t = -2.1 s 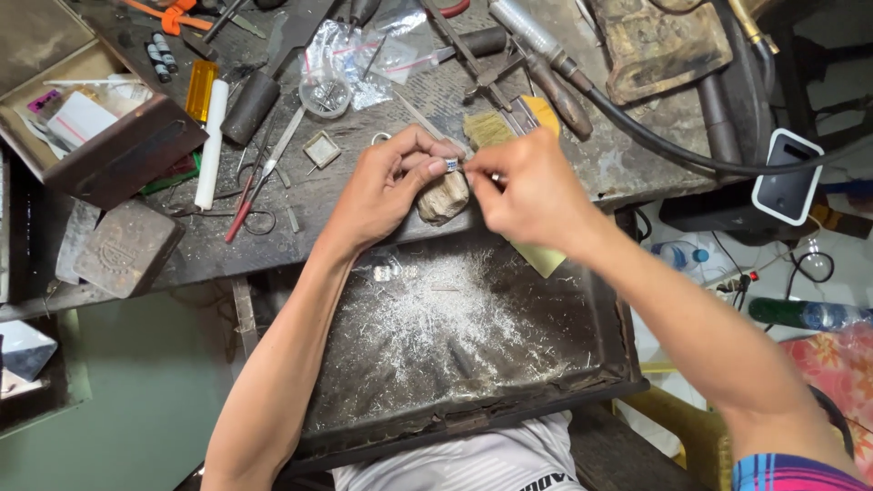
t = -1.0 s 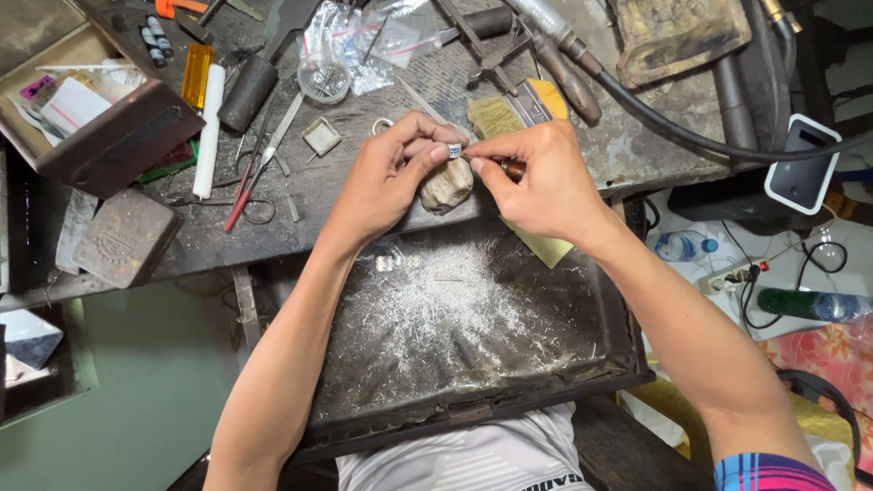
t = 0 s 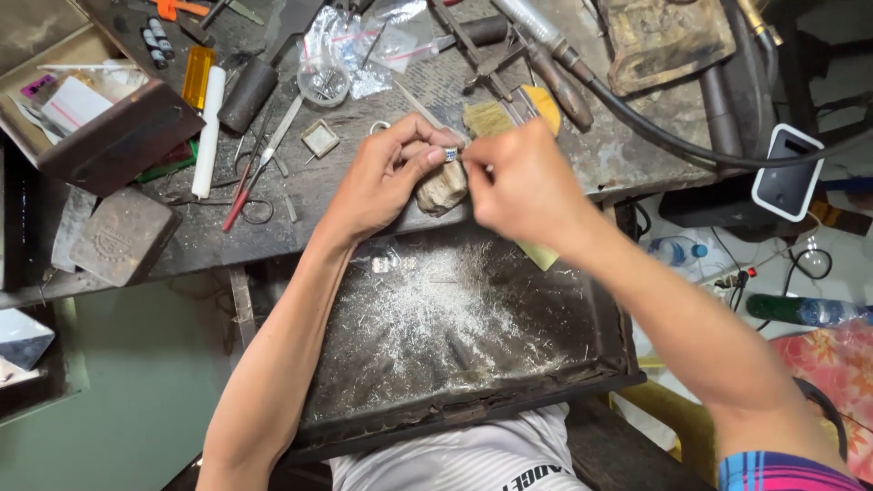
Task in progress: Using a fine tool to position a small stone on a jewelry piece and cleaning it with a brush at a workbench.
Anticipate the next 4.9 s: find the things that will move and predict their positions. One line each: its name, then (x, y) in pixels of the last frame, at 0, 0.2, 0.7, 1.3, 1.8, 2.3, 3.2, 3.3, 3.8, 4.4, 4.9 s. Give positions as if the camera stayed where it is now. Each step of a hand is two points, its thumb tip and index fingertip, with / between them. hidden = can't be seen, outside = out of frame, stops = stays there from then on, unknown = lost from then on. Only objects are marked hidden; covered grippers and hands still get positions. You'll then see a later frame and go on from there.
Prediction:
small wooden-handled graver: (486, 165) (486, 170) (499, 162) (500, 162) (492, 156) (495, 151) (499, 153) (498, 153) (493, 156) (492, 150) (484, 157)
right hand: (473, 173)/(474, 189) (477, 171)/(482, 195) (478, 158)/(463, 151) (479, 155)/(462, 150) (476, 153)/(465, 158) (467, 148)/(464, 163) (468, 149)/(458, 148) (468, 149)/(458, 149) (471, 154)/(468, 163) (469, 149)/(470, 163) (476, 150)/(491, 175)

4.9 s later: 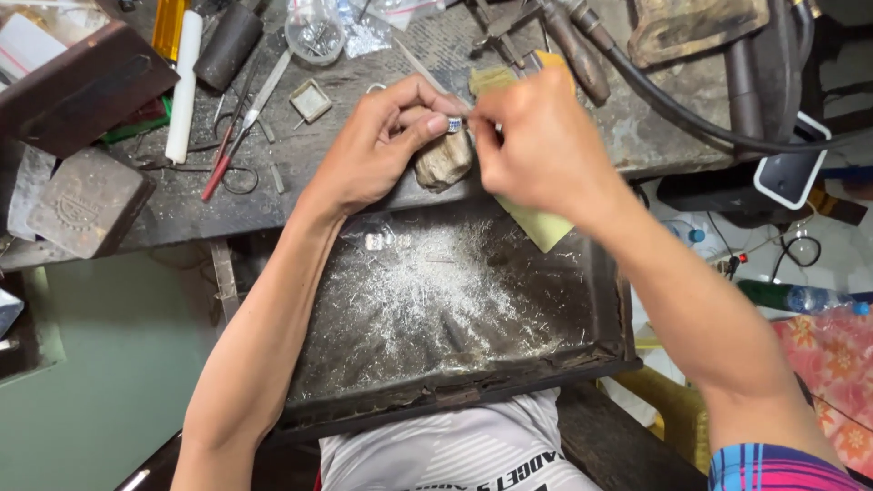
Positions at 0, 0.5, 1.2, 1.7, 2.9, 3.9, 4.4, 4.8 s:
silver ring with blue stone: (454, 124) (454, 125) (436, 110) (456, 114) (457, 123) stops
small wooden-handled graver: (494, 127) (498, 122) (515, 154) (509, 146) (506, 148) (505, 133) (497, 141) (505, 147)
left hand: (448, 119)/(453, 120) (447, 122)/(451, 122) (445, 113)/(432, 92) (465, 126)/(459, 103) (449, 118)/(462, 111) (450, 119)/(457, 120) stops
right hand: (485, 119)/(500, 148) (478, 120)/(486, 138) (493, 144)/(478, 139) (491, 135)/(476, 133) (484, 138)/(463, 132) (482, 131)/(470, 137) (484, 134)/(463, 146) (479, 140)/(464, 129)

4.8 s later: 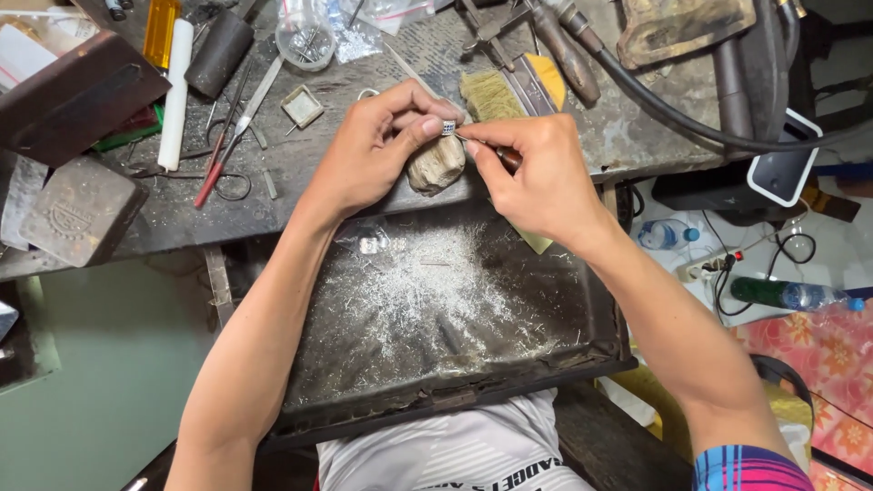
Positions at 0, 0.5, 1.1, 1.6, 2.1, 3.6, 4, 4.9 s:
small wooden-handled graver: (496, 150) (494, 150) (487, 150) (481, 155) (486, 148) (500, 134) (491, 136) (497, 130)
right hand: (471, 143)/(456, 133) (468, 142)/(456, 134) (467, 141)/(454, 138) (473, 145)/(468, 168) (466, 138)/(450, 139) (469, 126)/(464, 135) (468, 129)/(462, 139) (470, 127)/(459, 124)

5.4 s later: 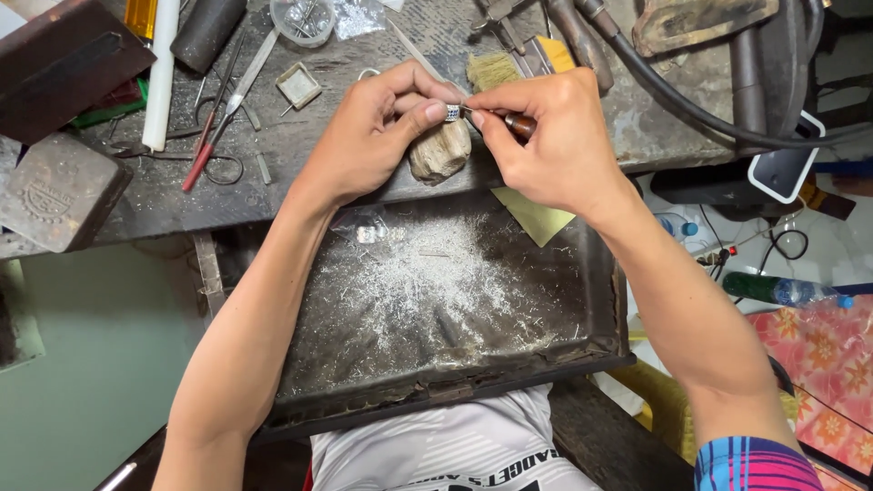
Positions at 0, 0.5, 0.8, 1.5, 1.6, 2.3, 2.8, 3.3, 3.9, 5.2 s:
silver ring with blue stone: (453, 112) (453, 112) (453, 112) (452, 110) (448, 113) (448, 113) (450, 107) (437, 104) (424, 98) (397, 83)
small wooden-handled graver: (507, 120) (503, 121) (494, 114) (503, 110) (524, 111) (469, 69) (434, 42) stops
flat brush with yellow handle: (521, 64) (521, 64) (521, 64) (521, 64) (521, 64) (521, 64) (521, 64) (521, 64) (581, 63) (552, 69)
left hand: (445, 105)/(451, 109) (447, 107)/(452, 111) (445, 108)/(446, 112) (442, 106)/(452, 106) (437, 105)/(455, 105) (439, 105)/(442, 94) (450, 127)/(451, 102) (426, 106)/(443, 92) (430, 117)/(430, 78) (400, 87)/(398, 48)
right hand: (478, 112)/(464, 107) (475, 116)/(469, 121) (484, 113)/(494, 135) (479, 108)/(476, 114) (496, 91)/(481, 69) (524, 99)/(493, 31) (468, 9)/outside (497, 103)/(544, 27) (578, 75)/(642, 26) (564, 74)/(600, 19)

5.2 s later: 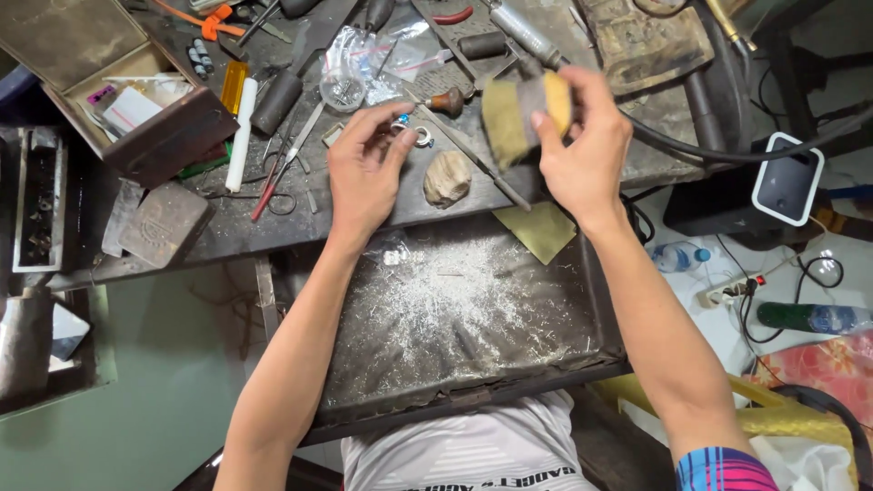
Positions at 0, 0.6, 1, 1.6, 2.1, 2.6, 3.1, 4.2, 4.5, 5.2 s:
silver ring with blue stone: (412, 130) (426, 133) (427, 134) (422, 129) (445, 151) (456, 148) stops
small wooden-handled graver: (438, 102) (438, 102) (438, 102) (439, 101) (496, 119) (499, 165) stops
left hand: (414, 132)/(412, 105) (418, 139)/(423, 119) (408, 141)/(411, 105) (429, 137)/(416, 105) (442, 158)/(452, 133) (449, 151)/(459, 139) stops
right hand: (539, 115)/(560, 74) (537, 139)/(557, 102) (535, 145)/(548, 108) (444, 122)/(430, 105) (510, 128)/(473, 95) (486, 166)/(465, 154) stops

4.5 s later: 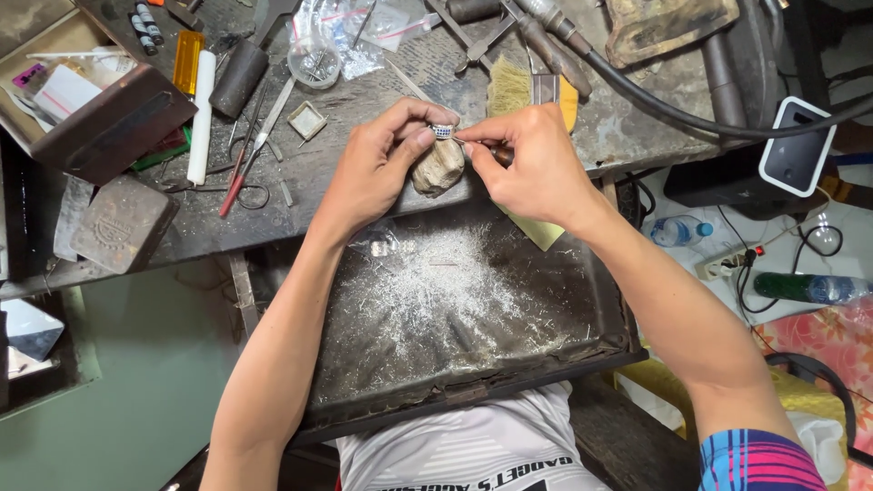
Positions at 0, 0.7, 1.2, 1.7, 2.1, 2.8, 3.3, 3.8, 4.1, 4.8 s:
right hand: (475, 146)/(451, 139) (476, 146)/(451, 144) (477, 146)/(452, 142) (472, 143)/(461, 148) (475, 147)/(482, 167) (467, 137)/(455, 144) stops

